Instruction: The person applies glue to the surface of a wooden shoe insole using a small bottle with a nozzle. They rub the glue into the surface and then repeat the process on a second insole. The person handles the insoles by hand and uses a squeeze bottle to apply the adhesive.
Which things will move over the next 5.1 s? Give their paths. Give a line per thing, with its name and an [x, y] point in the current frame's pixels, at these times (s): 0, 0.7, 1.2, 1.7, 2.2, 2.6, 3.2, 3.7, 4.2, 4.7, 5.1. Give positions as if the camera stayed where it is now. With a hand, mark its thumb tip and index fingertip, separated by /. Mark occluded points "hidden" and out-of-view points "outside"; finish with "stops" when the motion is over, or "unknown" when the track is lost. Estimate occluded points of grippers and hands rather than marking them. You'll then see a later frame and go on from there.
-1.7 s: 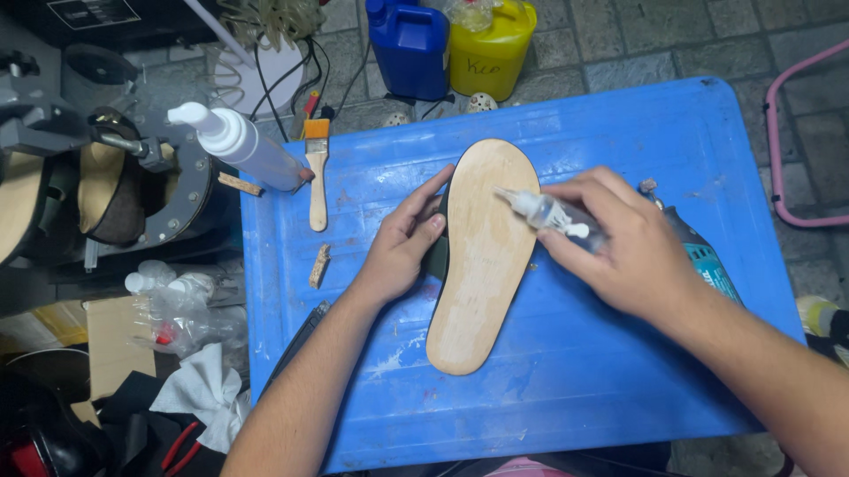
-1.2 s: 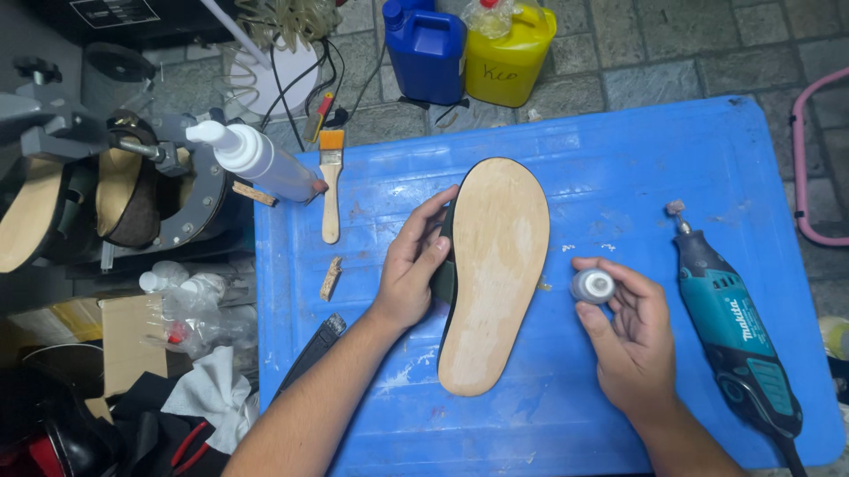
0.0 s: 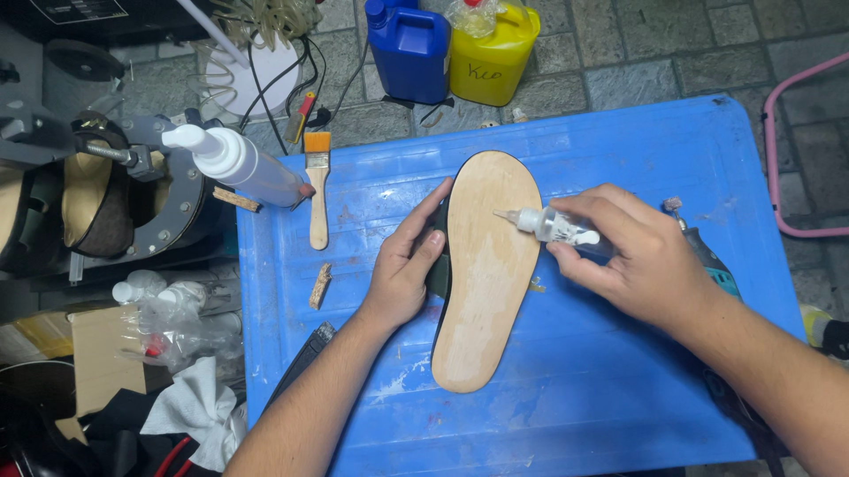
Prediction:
small glue bottle with nozzle: [560, 229] [535, 274] [537, 286] [552, 294] [577, 251] [582, 257] [566, 237] [572, 239] [539, 302] [524, 330] [530, 323]
right hand: [555, 252]/[554, 211] [537, 290]/[529, 251] [531, 310]/[526, 272] [547, 313]/[546, 272] [571, 268]/[575, 233] [579, 276]/[578, 241] [559, 254]/[563, 218] [568, 258]/[572, 224] [537, 318]/[538, 281] [523, 347]/[519, 308] [525, 341]/[523, 303]

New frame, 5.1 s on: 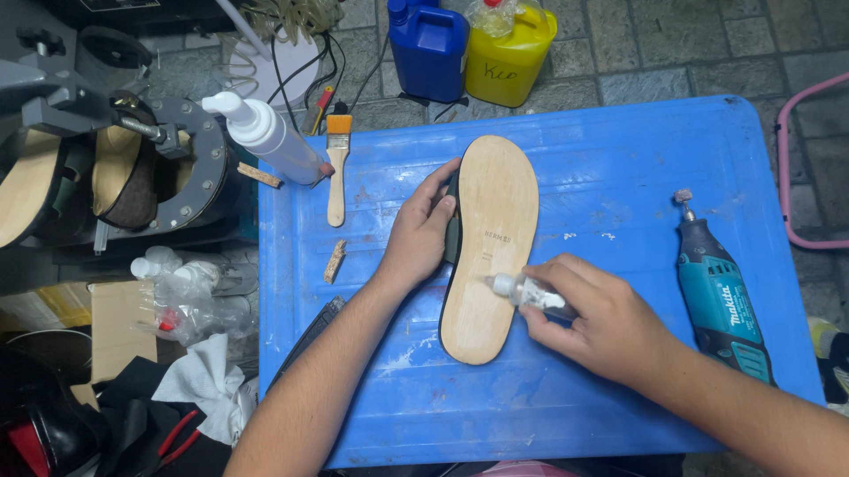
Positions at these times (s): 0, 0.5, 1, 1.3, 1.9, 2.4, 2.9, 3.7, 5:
small glue bottle with nozzle: [533, 294] [537, 281] [566, 258] [569, 256] [544, 308] [520, 308] [513, 328] [540, 330] [530, 314]
right hand: [528, 311]/[528, 276] [535, 299]/[534, 264] [561, 276]/[561, 243] [563, 276]/[565, 241] [544, 320]/[538, 286] [521, 330]/[514, 297] [515, 349]/[506, 317] [543, 351]/[531, 317] [533, 335]/[525, 297]

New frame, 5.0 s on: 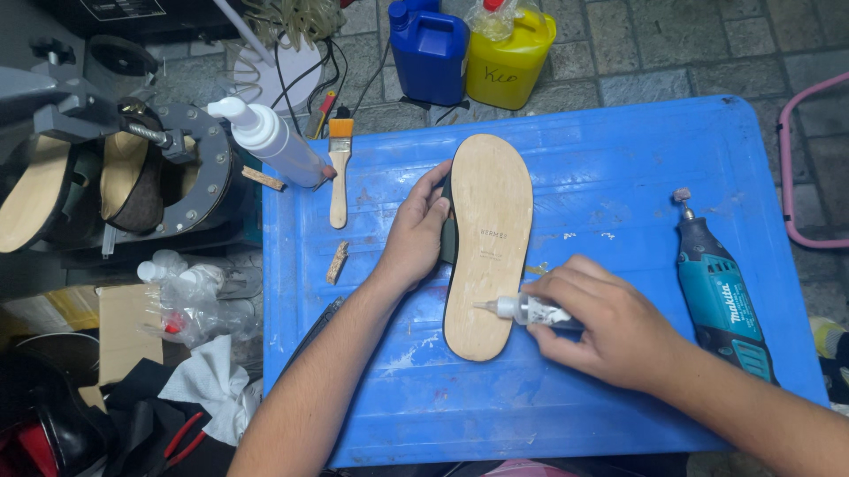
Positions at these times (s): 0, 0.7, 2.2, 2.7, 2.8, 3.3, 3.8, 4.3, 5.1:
small glue bottle with nozzle: [533, 311] [500, 279] [496, 275] [502, 260] [517, 206] [514, 214] [496, 253] [510, 218] [503, 274]
right hand: [536, 333]/[528, 295] [497, 309]/[489, 263] [502, 298]/[486, 256] [504, 274]/[487, 238] [512, 227]/[501, 192] [509, 247]/[501, 209] [502, 267]/[483, 231] [504, 233]/[493, 200] [512, 286]/[488, 252]

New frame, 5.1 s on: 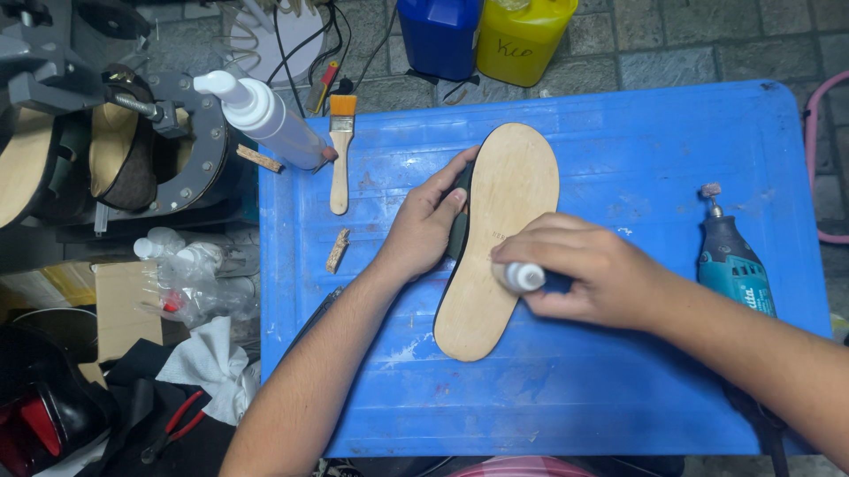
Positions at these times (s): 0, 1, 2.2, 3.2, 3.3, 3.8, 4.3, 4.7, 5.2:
green sandal with tan sole: [497, 240] [494, 243] [494, 244] [507, 247] [510, 246] [465, 242] [463, 227] [468, 215] [533, 164]
small glue bottle with nozzle: [519, 276] [551, 181] [614, 195] [761, 135] [760, 134] [753, 135] [765, 129] stops
left hand: [464, 193]/[478, 147] [464, 193]/[480, 148] [460, 195]/[475, 149] [543, 301]/[483, 179] [535, 301]/[481, 180] [489, 280]/[421, 158] [480, 274]/[403, 160] [505, 278]/[384, 167] [443, 225]/[450, 224]
right hand: [528, 288]/[503, 252] [539, 207]/[539, 166] [593, 222]/[613, 171] [741, 160]/[784, 133] [734, 157]/[777, 123] [716, 179]/[815, 98] [702, 324]/[788, 236] [544, 230]/[497, 186] [603, 166]/[512, 162]

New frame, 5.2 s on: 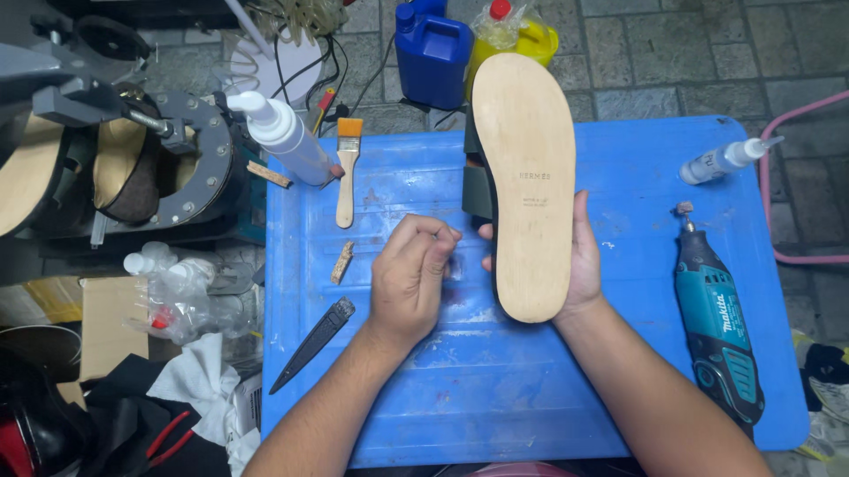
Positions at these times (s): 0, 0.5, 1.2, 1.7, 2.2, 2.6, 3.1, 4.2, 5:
green sandal with tan sole: [528, 188] [562, 172] [552, 182] [507, 229] [500, 230] [480, 239] [498, 287] [491, 301] [485, 269]
left hand: [448, 240]/[455, 240] [558, 339]/[488, 209] [507, 298]/[493, 243] [398, 206]/[421, 180] [426, 216]/[441, 188] [412, 210]/[438, 187] [456, 230]/[486, 230] [405, 261]/[442, 250] [128, 267]/[55, 275]
right hand: [590, 193]/[509, 185] [618, 198]/[537, 168] [620, 194]/[533, 178] [576, 201]/[502, 211] [565, 211]/[513, 207] [540, 232]/[499, 209] [591, 202]/[529, 195] [555, 214]/[486, 203] [519, 191]/[482, 186]

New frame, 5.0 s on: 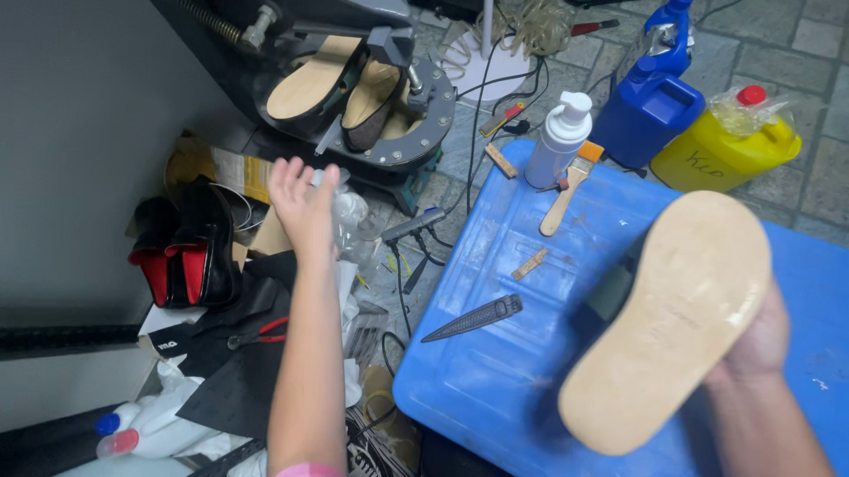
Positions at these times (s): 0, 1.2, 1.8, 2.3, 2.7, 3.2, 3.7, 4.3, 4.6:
green sandal with tan sole: [670, 318] [770, 308] outside stops
green sandal with scuffed tan sole: [314, 80] [284, 152] [641, 474] [696, 384] [785, 318] outside outside [820, 324] [774, 340]
left hand: [339, 174]/[284, 156] [266, 201]/[265, 195] [522, 369]/[541, 344] [663, 262]/[682, 263] [668, 291]/[678, 262] [717, 452]/[740, 274] [715, 430]/[715, 278] [705, 397]/[678, 254] [555, 260]/[624, 209]
right hand: [745, 258]/[697, 237] outside outside/[738, 361] [789, 346]/[712, 295] outside/[825, 287] outside outside/[848, 296] [845, 367]/[799, 303] [817, 392]/[748, 323]

